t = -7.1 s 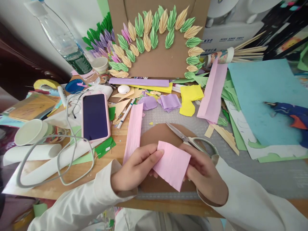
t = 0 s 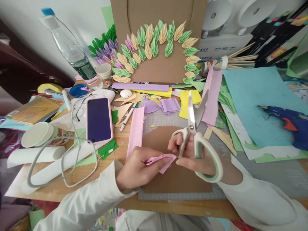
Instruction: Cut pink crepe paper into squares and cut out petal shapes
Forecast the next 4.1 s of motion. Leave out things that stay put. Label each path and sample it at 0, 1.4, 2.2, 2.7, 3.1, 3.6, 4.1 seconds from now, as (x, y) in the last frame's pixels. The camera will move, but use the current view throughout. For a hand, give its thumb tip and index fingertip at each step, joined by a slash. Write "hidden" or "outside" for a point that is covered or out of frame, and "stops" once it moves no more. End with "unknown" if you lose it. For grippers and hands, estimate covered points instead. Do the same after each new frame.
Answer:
small folded pink crepe paper square: (163, 162) (163, 157) (148, 144) (151, 149) (156, 158) (157, 160) (158, 155)
scissors with pale green handles: (193, 133) (188, 138) hidden hidden (201, 167) (201, 167) (203, 139)
left hand: (170, 159)/(171, 170) (167, 152)/(166, 156) (148, 137)/(150, 137) (152, 143)/(153, 143) (159, 157)/(149, 157) (160, 161)/(149, 159) (161, 155)/(151, 155)
right hand: (174, 161)/(177, 148) (169, 161)/(173, 153) unknown

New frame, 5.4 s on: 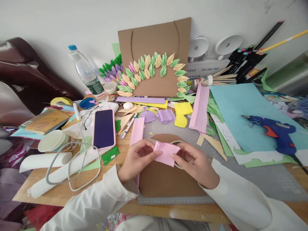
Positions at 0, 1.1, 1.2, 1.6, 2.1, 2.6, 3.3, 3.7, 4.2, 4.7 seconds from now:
small folded pink crepe paper square: (166, 153) (154, 132) (153, 133) (145, 133) (149, 135) stops
scissors with pale green handles: (175, 143) (167, 162) (167, 162) (166, 161) (166, 157) (169, 158) (171, 156) stops
long pink crepe paper strip: (137, 133) (137, 133) (137, 133) (137, 133) (130, 154) (132, 165) (165, 174) (164, 173) (166, 190) (166, 175)
left hand: (162, 154)/(157, 154) (149, 130)/(148, 131) (147, 131)/(147, 132) (140, 131)/(139, 132) (126, 155)/(126, 145) (129, 170)/(128, 156) (161, 171)/(157, 179) (158, 168)/(154, 176) (153, 156)/(158, 153) (168, 169)/(164, 166)
right hand: (173, 154)/(173, 154) (179, 172)/(166, 165) (179, 172)/(166, 165) (179, 172)/(165, 163) (175, 166)/(164, 157) (175, 173)/(170, 166) (167, 169)/(162, 163) (168, 169)/(163, 166) (178, 160)/(170, 168) (174, 159)/(172, 155)

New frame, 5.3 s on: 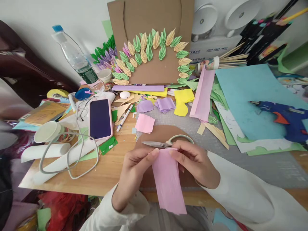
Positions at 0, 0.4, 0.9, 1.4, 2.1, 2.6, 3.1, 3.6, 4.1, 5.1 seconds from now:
long pink crepe paper strip: (168, 180) (173, 190) (160, 167) (161, 170) (160, 166) (160, 168) (160, 179) (159, 190) (163, 194) (161, 182)
left hand: (158, 151)/(163, 161) (166, 161)/(167, 169) (148, 165)/(153, 167) (148, 163)/(154, 168) (152, 162)/(151, 163) (153, 163)/(151, 166) (160, 175)/(160, 184) (160, 165)/(155, 188) (165, 169)/(166, 176) (155, 161)/(158, 176)
right hand: (171, 150)/(177, 161) (167, 159)/(170, 167) (168, 158)/(167, 162) (172, 158)/(175, 161) (169, 151)/(171, 158) (170, 154)/(170, 157) (168, 159)/(165, 166) (166, 159)/(165, 164) (166, 160)/(167, 167) (166, 162)/(172, 168)

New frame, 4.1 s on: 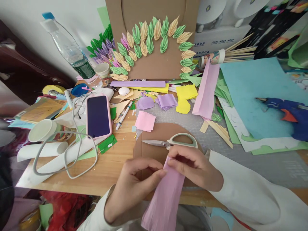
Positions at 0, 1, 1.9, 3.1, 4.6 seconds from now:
long pink crepe paper strip: (165, 196) (163, 183) (152, 157) (150, 153) (151, 176)
left hand: (167, 170)/(167, 177) (156, 161)/(159, 176) (156, 156)/(157, 184) (150, 151)/(163, 175) (183, 188)/(186, 208)
right hand: (167, 160)/(169, 168) (168, 163)/(174, 169) (168, 170)/(169, 173) (171, 166)/(178, 183) (196, 134)/(195, 155)

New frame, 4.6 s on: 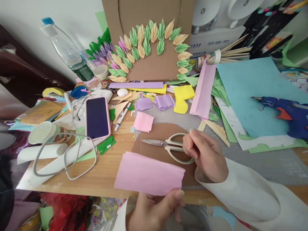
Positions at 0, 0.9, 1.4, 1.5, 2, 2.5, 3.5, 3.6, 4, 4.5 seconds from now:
long pink crepe paper strip: (149, 175) (146, 171) (147, 179) (146, 184) (157, 150) (157, 157) (159, 156) (159, 156) (160, 161) (158, 160)
left hand: (180, 187)/(183, 207) (149, 163)/(159, 188) unknown
right hand: (192, 134)/(192, 155) (183, 142)/(187, 156) (169, 155)/(170, 161) (164, 160)/(169, 167) (162, 148)/(169, 162) (165, 150)/(179, 162) (163, 151)/(161, 151) (162, 152)/(157, 148) (168, 149)/(159, 147) (171, 150)/(162, 164)

